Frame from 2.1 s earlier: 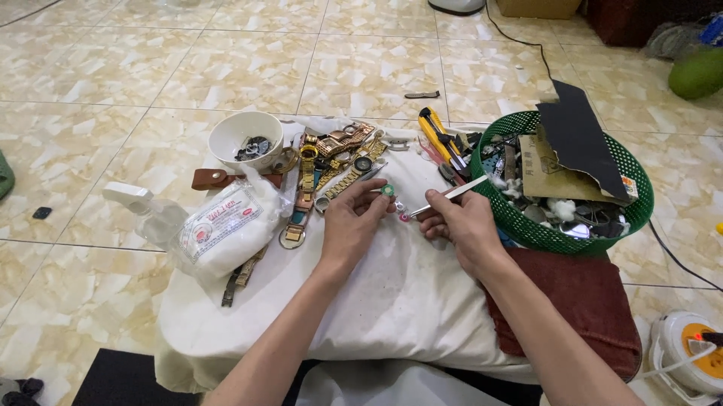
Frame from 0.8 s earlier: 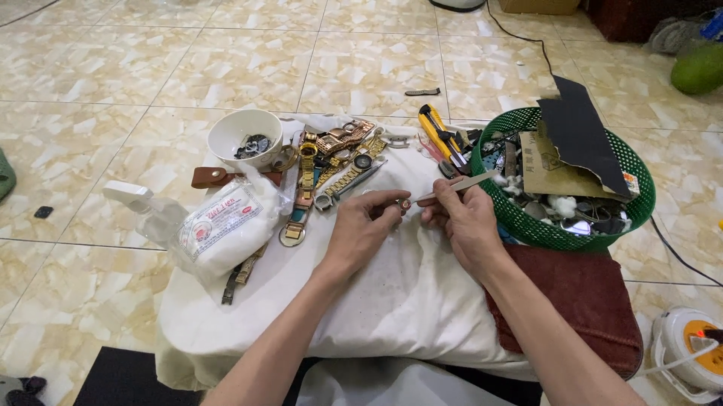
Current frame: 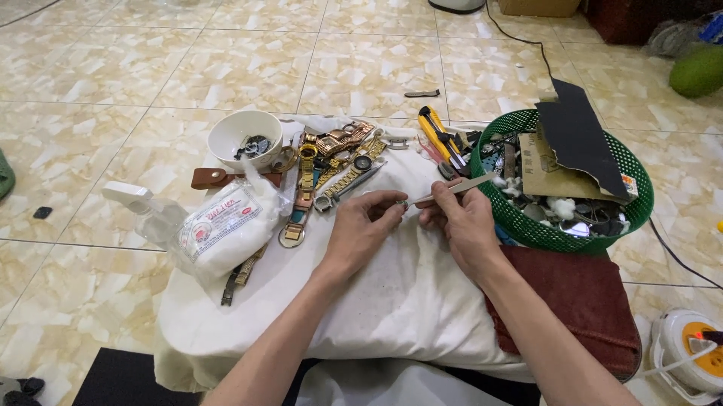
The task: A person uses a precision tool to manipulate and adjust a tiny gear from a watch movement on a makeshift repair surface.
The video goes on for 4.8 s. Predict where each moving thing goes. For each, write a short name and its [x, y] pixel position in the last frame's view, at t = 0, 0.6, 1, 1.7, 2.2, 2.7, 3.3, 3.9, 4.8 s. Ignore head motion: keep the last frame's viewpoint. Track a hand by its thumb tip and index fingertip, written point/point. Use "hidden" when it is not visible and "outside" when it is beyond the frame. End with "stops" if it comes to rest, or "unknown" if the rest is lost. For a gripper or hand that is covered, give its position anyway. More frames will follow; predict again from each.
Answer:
left hand: [400, 211]/[406, 199] [390, 202]/[394, 191] [385, 198]/[386, 186] [386, 199]/[387, 187] [387, 196]/[388, 186] [393, 197]/[395, 187] [398, 200]/[400, 189] [391, 191]/[399, 188] [400, 210]/[400, 191]

